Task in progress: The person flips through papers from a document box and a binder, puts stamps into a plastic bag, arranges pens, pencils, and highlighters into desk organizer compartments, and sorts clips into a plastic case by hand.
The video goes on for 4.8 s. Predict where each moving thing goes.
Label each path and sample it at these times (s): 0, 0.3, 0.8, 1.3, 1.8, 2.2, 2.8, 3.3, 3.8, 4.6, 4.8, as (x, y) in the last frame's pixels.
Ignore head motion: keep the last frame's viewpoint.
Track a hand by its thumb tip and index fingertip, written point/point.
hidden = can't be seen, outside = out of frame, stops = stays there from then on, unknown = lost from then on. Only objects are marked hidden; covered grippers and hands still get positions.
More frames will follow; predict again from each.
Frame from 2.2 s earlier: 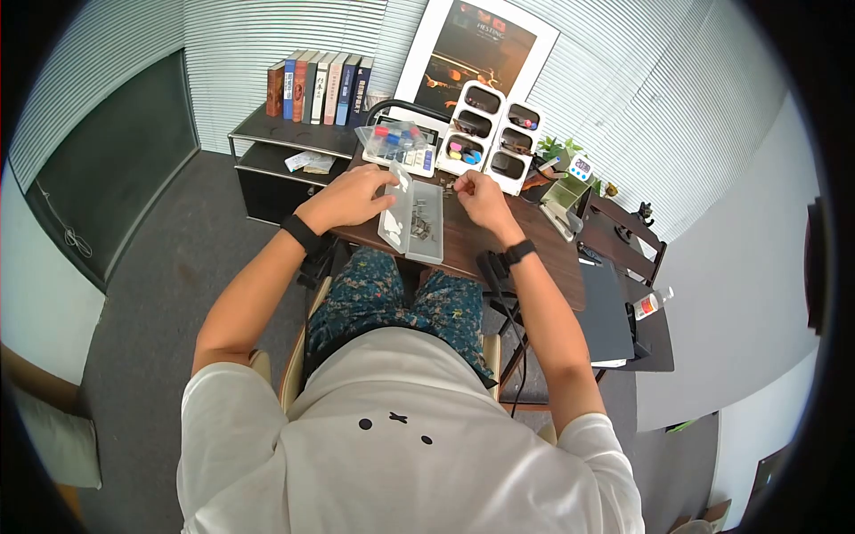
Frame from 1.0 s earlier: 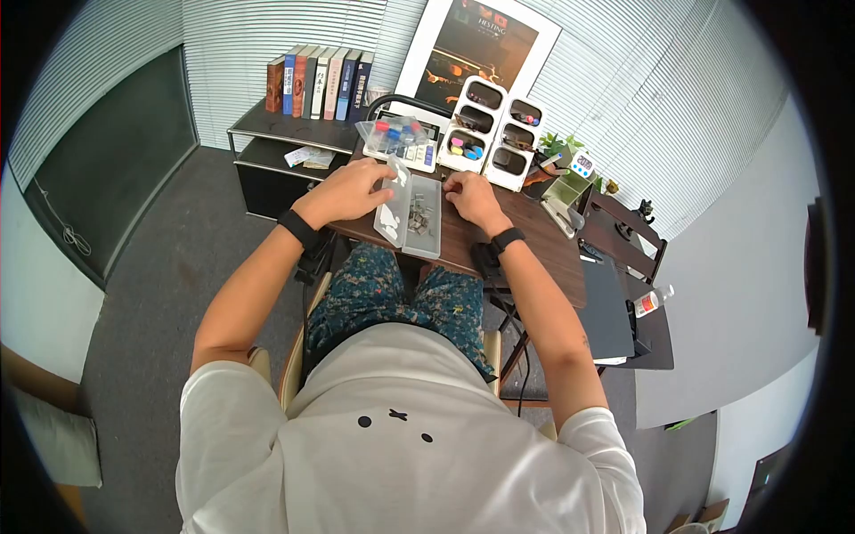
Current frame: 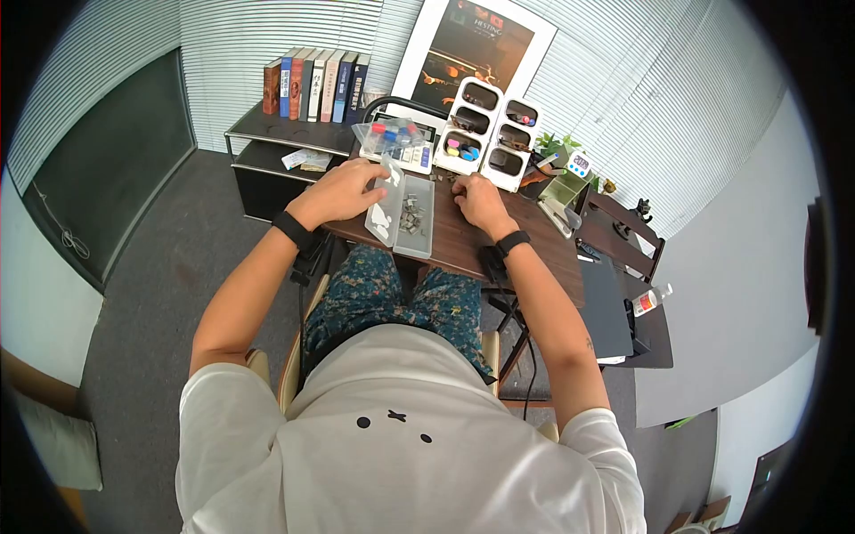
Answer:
right hand: (459, 197)/(458, 191) (463, 195)/(461, 190) (471, 194)/(468, 193) (456, 181)/(454, 179) (455, 192)/(456, 190) (467, 201)/(466, 197) (455, 186)/(456, 178) (480, 213)/(484, 208) (461, 177)/(455, 172) (458, 188)/(447, 173) (452, 185)/(439, 171)

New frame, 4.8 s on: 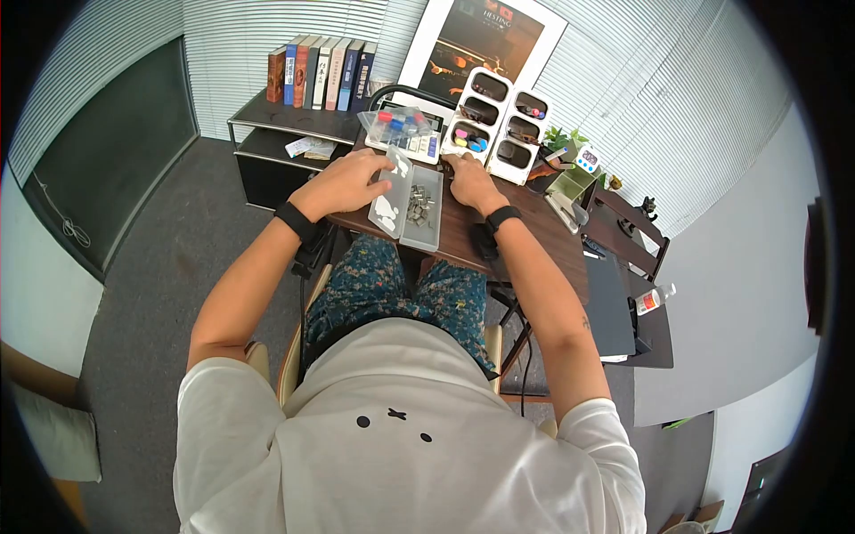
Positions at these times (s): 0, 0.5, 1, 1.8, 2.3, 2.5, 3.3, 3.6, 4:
right hand: (459, 176)/(446, 162) (461, 178)/(446, 168) (478, 177)/(463, 161) (468, 189)/(456, 162) (458, 188)/(457, 165) (456, 190)/(461, 165) (453, 189)/(461, 163) (455, 185)/(461, 171) (464, 175)/(463, 172)

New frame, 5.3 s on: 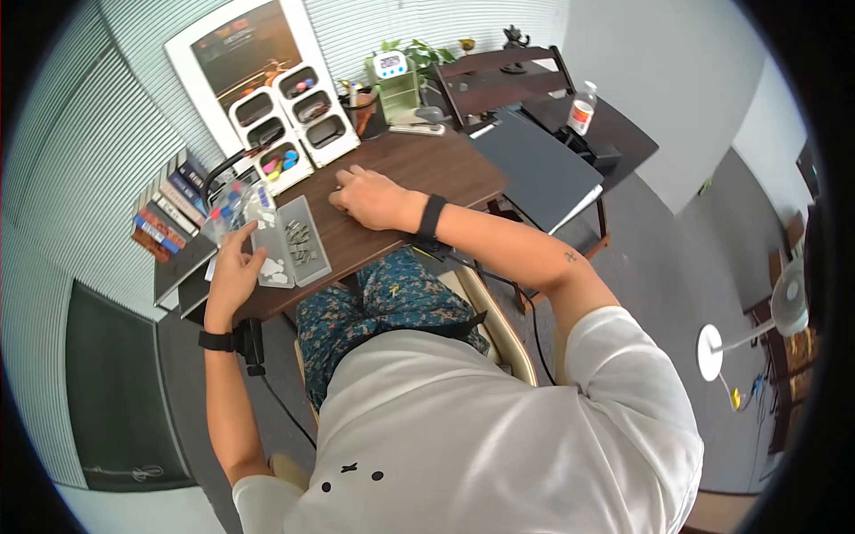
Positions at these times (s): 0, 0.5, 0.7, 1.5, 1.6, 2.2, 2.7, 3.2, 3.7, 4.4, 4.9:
translucent plastic case with stickers: (290, 246) (298, 235) (303, 233) (317, 234) stops
left hand: (261, 249)/(253, 223) (271, 237)/(265, 211) (279, 236)/(271, 209) (289, 236)/(279, 208) stops
right hand: (348, 204)/(343, 200) (369, 198)/(355, 191) (367, 199)/(356, 193) (375, 197)/(366, 189) (374, 196)/(369, 191) (366, 181)/(366, 181) (376, 246)/(373, 230) (377, 211)/(375, 213) (359, 227)/(358, 216) (337, 207)/(338, 199) (376, 198)/(371, 195)

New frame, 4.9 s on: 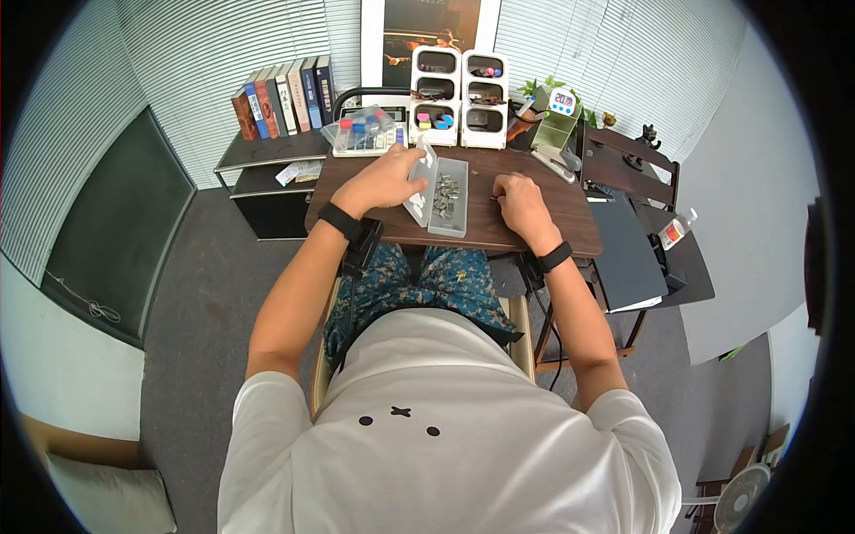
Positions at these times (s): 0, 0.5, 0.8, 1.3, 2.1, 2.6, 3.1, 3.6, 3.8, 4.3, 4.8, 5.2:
translucent plastic case with stickers: (440, 195) (439, 195) (440, 196) (441, 195) (443, 197) (440, 197) (441, 198) (424, 199) (422, 197) (440, 197) stops
small metal clip: (489, 227) (489, 227) (485, 222) (498, 207) hidden hidden hidden hidden hidden hidden hidden hidden
left hand: (423, 184)/(422, 152) (424, 184)/(423, 153) (425, 184)/(423, 153) (424, 184)/(423, 153) (417, 185)/(424, 155) (414, 185)/(423, 156) (409, 183)/(422, 155) (390, 186)/(404, 156) (386, 185)/(401, 155) (403, 163)/(413, 137) (405, 171)/(417, 155) (408, 166)/(418, 152)
right hand: (501, 197)/(499, 192) (491, 178)/(492, 173) (486, 221)/(485, 208) (503, 203)/(502, 202) (492, 172)/(492, 171) (528, 163)/(521, 158) (516, 168)/(511, 158) (475, 166)/(459, 152) (470, 166)/(455, 152) (476, 186)/(481, 184) (486, 189)/(484, 185) (469, 216)/(448, 196)

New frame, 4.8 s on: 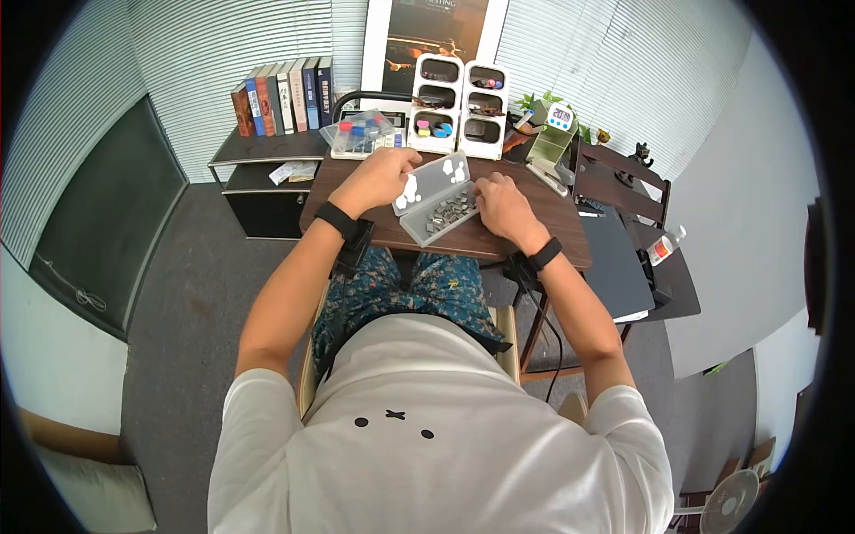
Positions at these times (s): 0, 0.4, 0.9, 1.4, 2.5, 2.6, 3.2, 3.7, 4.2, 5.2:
left hand: (403, 176)/(416, 161) (407, 172)/(417, 158) (439, 210)/(453, 193) (428, 243)/(451, 207) (393, 222)/(409, 187) (392, 223)/(408, 187) (392, 223)/(409, 186) (402, 238)/(405, 181) (398, 227)/(404, 190) (400, 236)/(403, 180)
right hand: (481, 199)/(479, 195) (464, 224)/(445, 204) (502, 211)/(495, 183) (458, 234)/(467, 186) (465, 230)/(466, 208) (464, 229)/(466, 207) (467, 217)/(468, 203) (454, 233)/(448, 195) (461, 229)/(456, 197) (454, 234)/(447, 195)

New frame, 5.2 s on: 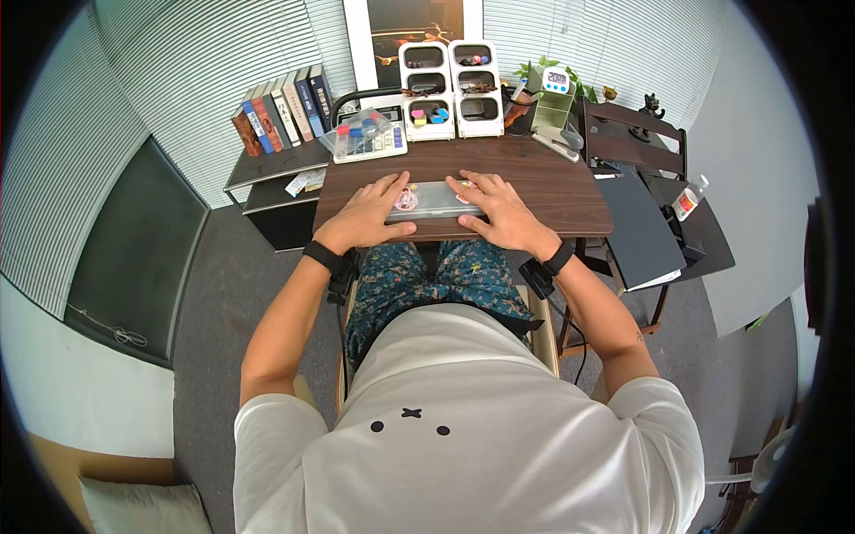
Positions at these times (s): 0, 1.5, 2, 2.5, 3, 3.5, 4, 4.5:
translucent plastic case with stickers: (436, 199) (447, 175) (454, 164) (445, 190) (529, 164) (560, 176) stops
gray and white stapler: (560, 144) (560, 144) (560, 144) (560, 144) (560, 144) (560, 144) (561, 147) (532, 111)
left hand: (411, 229)/(405, 173) (411, 210)/(409, 172) (400, 190)/(395, 130) (407, 218)/(410, 174) (403, 218)/(405, 181) (401, 219)/(404, 188) (400, 219)/(402, 189) (407, 213)/(402, 176)
right hand: (464, 218)/(450, 181) (484, 188)/(481, 154) (484, 198)/(490, 171) (478, 209)/(483, 183) (551, 187)/(563, 166) (573, 153)/(589, 140) (566, 151)/(576, 139) (551, 124)/(557, 107)

